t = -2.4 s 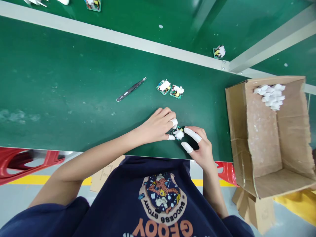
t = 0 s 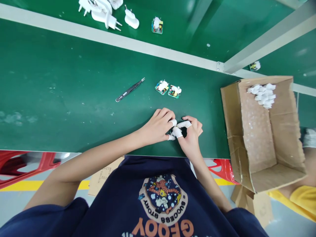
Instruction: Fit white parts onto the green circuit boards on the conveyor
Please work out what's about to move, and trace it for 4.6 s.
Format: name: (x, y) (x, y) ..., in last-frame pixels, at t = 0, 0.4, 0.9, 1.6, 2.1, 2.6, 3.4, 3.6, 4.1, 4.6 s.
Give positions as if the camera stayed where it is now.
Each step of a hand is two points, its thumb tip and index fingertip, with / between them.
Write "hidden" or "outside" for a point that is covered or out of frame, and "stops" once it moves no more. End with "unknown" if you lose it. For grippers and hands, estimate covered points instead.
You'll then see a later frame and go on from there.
right hand: (176, 129)/(178, 128) (173, 131)/(177, 128) (177, 136)/(177, 130) (180, 130)/(178, 122) (178, 137)/(177, 129) (176, 135)/(176, 129) (182, 141)/(182, 129) (181, 141)/(181, 129) (180, 143)/(184, 127) (174, 143)/(179, 129)

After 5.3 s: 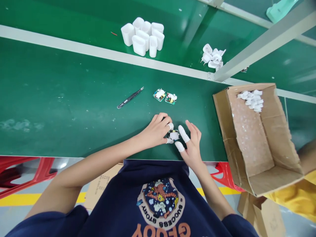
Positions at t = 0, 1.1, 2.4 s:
green circuit board: (174, 135) (175, 143) (169, 130)
left hand: (171, 138)/(170, 131) (177, 148)/(176, 140) (172, 137)/(170, 124)
right hand: (175, 143)/(180, 127) (180, 155)/(183, 141) (172, 133)/(169, 127)

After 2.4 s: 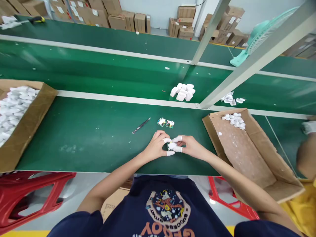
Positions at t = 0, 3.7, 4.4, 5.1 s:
green circuit board: (171, 145) (159, 93) (179, 96) (179, 96)
green circuit board: (161, 122) (161, 122) (171, 134) (174, 144)
small white plastic part: (219, 133) (219, 133) (219, 133) (188, 148)
left hand: (174, 151)/(172, 141) (158, 93)/(153, 88) (167, 138)/(165, 133) (170, 147)/(172, 143)
right hand: (174, 148)/(171, 143) (185, 144)/(184, 138) (237, 142)/(235, 136) (191, 150)/(188, 147)

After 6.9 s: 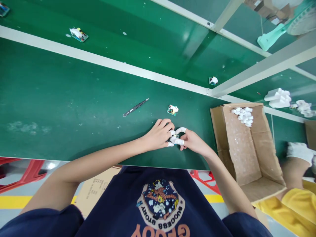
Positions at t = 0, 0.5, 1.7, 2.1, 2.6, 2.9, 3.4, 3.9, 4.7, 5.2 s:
green circuit board: (174, 138) (174, 139) (173, 137) (175, 138) (175, 138) (174, 140) (175, 138) (174, 139) (174, 144) (174, 145)
small white plastic part: (174, 139) (174, 139) (173, 138) (175, 139) (175, 138) (174, 139) (174, 138) (174, 139) (174, 144) (175, 147)
left hand: (172, 141)/(170, 136) (170, 141)/(171, 134) (170, 140)/(171, 134) (171, 142)/(173, 134) (170, 140)/(173, 133) (168, 139)/(171, 137) (168, 139)/(172, 136) (168, 139)/(172, 135) (174, 148)/(171, 137) (167, 144)/(171, 141)
right hand: (173, 141)/(174, 136) (175, 142)/(174, 133) (174, 141)/(173, 140) (176, 142)/(174, 133) (181, 140)/(178, 136) (177, 143)/(175, 140) (174, 142)/(176, 136) (171, 139)/(176, 136) (178, 143)/(185, 137) (173, 149)/(175, 141)

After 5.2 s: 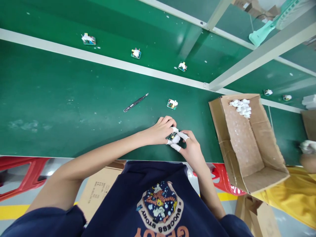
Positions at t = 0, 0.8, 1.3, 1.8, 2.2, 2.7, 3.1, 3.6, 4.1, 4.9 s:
green circuit board: (175, 138) (177, 133) (180, 131) (182, 134) (186, 138) (204, 46) (167, 39) (238, 59) stops
green circuit board: (136, 53) (136, 53) (136, 53) (136, 53) (136, 53) (136, 53) (163, 62) (197, 73) (207, 123) (207, 123)
small white plastic part: (176, 139) (177, 134) (180, 131) (182, 134) (186, 139) (204, 43) (166, 39) (238, 58) stops
left hand: (168, 138)/(172, 134) (167, 133)/(175, 134) (167, 131)/(174, 131) (168, 130)/(174, 130) (167, 130)/(175, 130) (160, 112)/(166, 112) (159, 113)/(166, 112) (162, 111)/(167, 99) (169, 105)/(176, 97) (180, 130)/(178, 124)
right hand: (174, 142)/(176, 134) (181, 141)/(179, 130) (177, 143)/(179, 128) (176, 146)/(174, 135) (175, 143)/(179, 129) (174, 93)/(175, 74) (166, 65)/(167, 55) (189, 83)/(187, 77) (216, 103)/(213, 98) (230, 105)/(231, 103)

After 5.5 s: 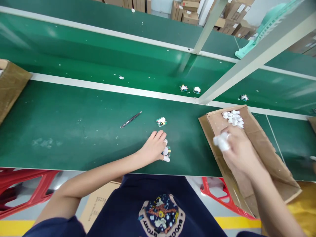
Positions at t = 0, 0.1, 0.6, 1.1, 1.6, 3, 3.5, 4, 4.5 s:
green circuit board: (166, 151) (163, 152) (165, 148) (160, 147) (160, 144) (160, 146) (161, 144) (165, 144) (168, 142)
small white plastic part: (217, 141) (194, 156) (178, 159) (167, 150) stops
left hand: (168, 158)/(164, 146) (163, 161)/(164, 147) (164, 154)/(163, 145) (165, 153)/(167, 147) (164, 154)/(165, 149) (166, 152)/(166, 148) stops
right hand: (216, 139)/(218, 144) (195, 155)/(197, 159) (179, 161)/(179, 156) (170, 153)/(169, 150) (167, 150)/(169, 145) (170, 148)/(169, 144) (169, 150)/(169, 144) (172, 160)/(170, 148) (171, 153)/(171, 146)

